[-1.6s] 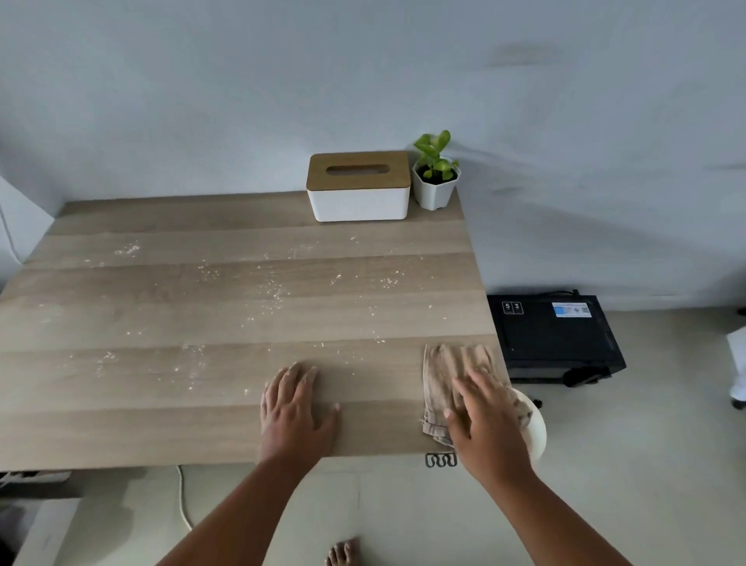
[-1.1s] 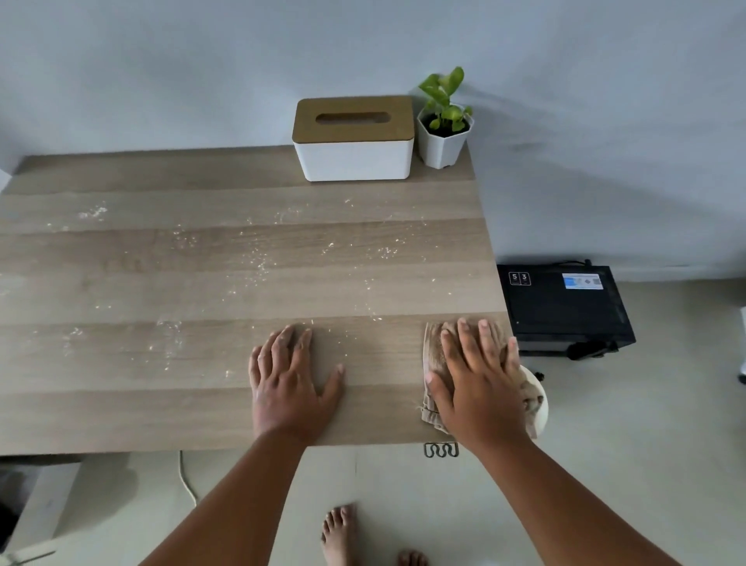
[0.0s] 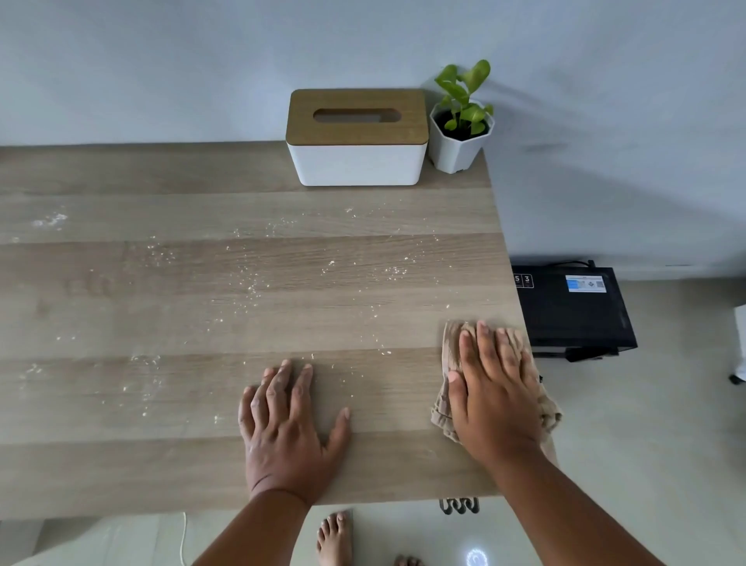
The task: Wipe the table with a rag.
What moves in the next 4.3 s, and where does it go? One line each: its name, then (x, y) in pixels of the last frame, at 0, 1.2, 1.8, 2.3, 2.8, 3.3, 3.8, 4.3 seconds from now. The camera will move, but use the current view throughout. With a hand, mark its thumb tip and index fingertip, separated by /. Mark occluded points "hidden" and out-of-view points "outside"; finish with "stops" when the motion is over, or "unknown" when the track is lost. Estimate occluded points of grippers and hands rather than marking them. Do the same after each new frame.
beige cloth rag: (492, 382) (463, 256) (455, 233) (460, 252) (466, 274) (469, 325) (466, 249) (441, 267)
right hand: (460, 375)/(470, 336) (432, 247)/(445, 219) (426, 225)/(437, 199) (433, 245)/(441, 220) (436, 268)/(445, 240) (432, 321)/(452, 289) (441, 244)/(451, 218) (419, 277)/(406, 246)

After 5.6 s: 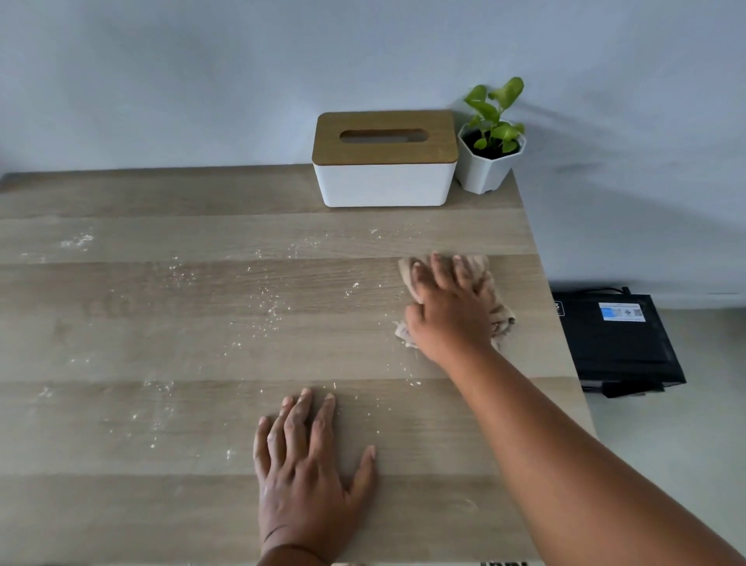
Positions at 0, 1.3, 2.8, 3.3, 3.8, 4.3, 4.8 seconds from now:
beige cloth rag: (453, 303) (431, 400) (434, 427) (511, 408) (528, 461) (427, 434) (515, 390)
left hand: (371, 455)/(330, 403) (353, 450)/(327, 405) (333, 443)/(326, 403) stops
right hand: (414, 302)/(416, 268) (386, 410)/(387, 359) (394, 448)/(385, 385) (472, 410)/(467, 361) (502, 483)/(476, 427) (388, 452)/(379, 399) (474, 385)/(474, 345)

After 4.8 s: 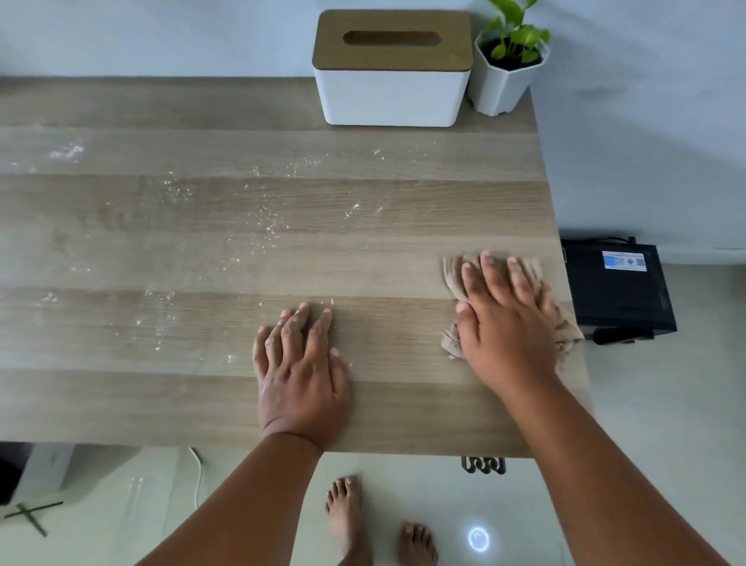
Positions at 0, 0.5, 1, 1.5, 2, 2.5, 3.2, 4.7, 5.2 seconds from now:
beige cloth rag: (508, 312) (456, 375) (455, 322) (515, 347) (423, 368) (471, 277) (401, 368) (401, 343) (407, 345)
right hand: (469, 305)/(472, 269) (425, 392)/(417, 345) (412, 306)/(427, 275) (474, 341)/(483, 305) (391, 385)/(387, 337) (436, 260)/(449, 229) (370, 391)/(358, 344) (379, 335)/(383, 296) (487, 334)/(486, 304)

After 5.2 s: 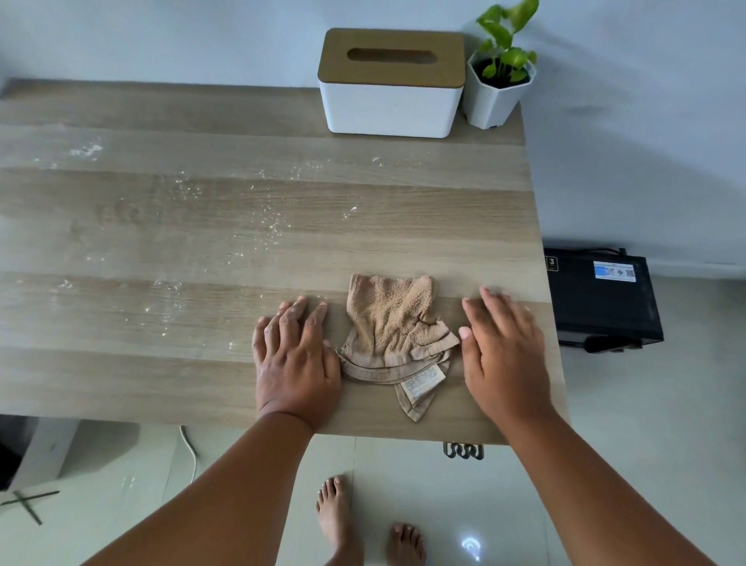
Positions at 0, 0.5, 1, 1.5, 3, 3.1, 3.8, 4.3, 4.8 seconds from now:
beige cloth rag: (396, 338) (396, 338) (399, 340) (386, 341) (330, 224) (332, 213) (369, 198) (320, 233) (361, 186)
left hand: (323, 345)/(319, 306) (325, 344)/(320, 309) (392, 326)/(379, 291) (434, 343)/(413, 295) (388, 214)/(354, 171) (392, 204)/(359, 163) (408, 190)/(409, 161) (360, 230)/(357, 194) (401, 174)/(380, 145)
right hand: (470, 329)/(472, 303) (468, 331)/(468, 301) (466, 328)/(467, 299) (454, 333)/(467, 302) (432, 270)/(452, 233) stops

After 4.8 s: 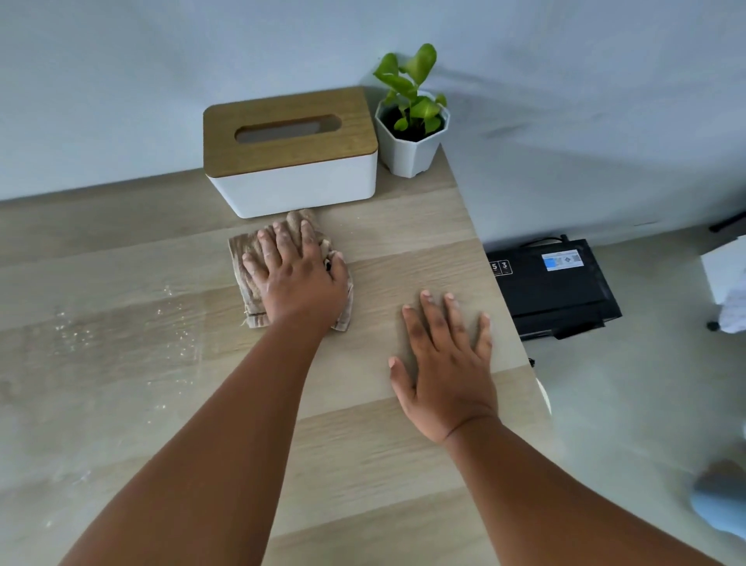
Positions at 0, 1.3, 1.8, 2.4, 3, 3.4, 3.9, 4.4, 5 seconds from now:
beige cloth rag: (291, 271) (346, 274) (298, 282) (284, 355) (284, 296) (195, 348) (238, 320) (271, 452) (134, 559)
left hand: (333, 255)/(301, 224) (393, 270)/(376, 228) (345, 273)/(320, 233) (333, 362)/(323, 309) (332, 287)/(313, 244) (248, 339)/(224, 295) (287, 303)/(263, 264) (324, 437)/(300, 385) (202, 518)/(154, 468)
right hand: (397, 357)/(411, 307) (398, 357)/(413, 308) (398, 358)/(413, 308) (397, 359)/(413, 311) (398, 358)/(412, 309) (398, 358)/(413, 311) (397, 356)/(412, 307) (380, 384)/(384, 343) (304, 410)/(316, 361)

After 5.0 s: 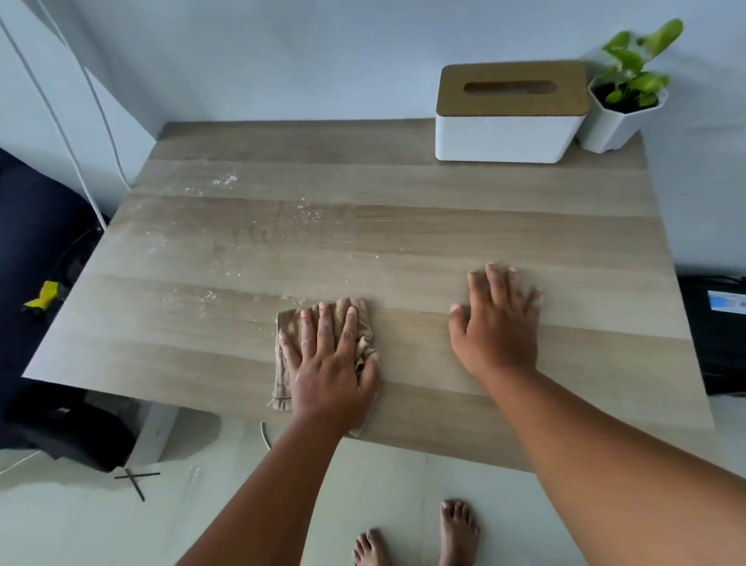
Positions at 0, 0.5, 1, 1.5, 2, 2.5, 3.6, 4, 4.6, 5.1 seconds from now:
beige cloth rag: (325, 361) (350, 291) (369, 232) (380, 190) (381, 255) (338, 354) (282, 301) (310, 247) (322, 241) (328, 188)
left hand: (371, 355)/(347, 310) (394, 286)/(372, 246) (412, 228)/(396, 192) (417, 183)/(402, 155) (418, 253)/(405, 219) (376, 357)/(366, 311) (327, 290)/(306, 251) (350, 233)/(329, 200) (352, 242)/(357, 212) (360, 181)/(354, 153)
right hand: (459, 311)/(475, 280) (454, 309)/(473, 277) (455, 310)/(476, 276) (456, 310)/(478, 274) (457, 306)/(478, 270) (433, 320)/(445, 294) (399, 282)/(423, 252) stops

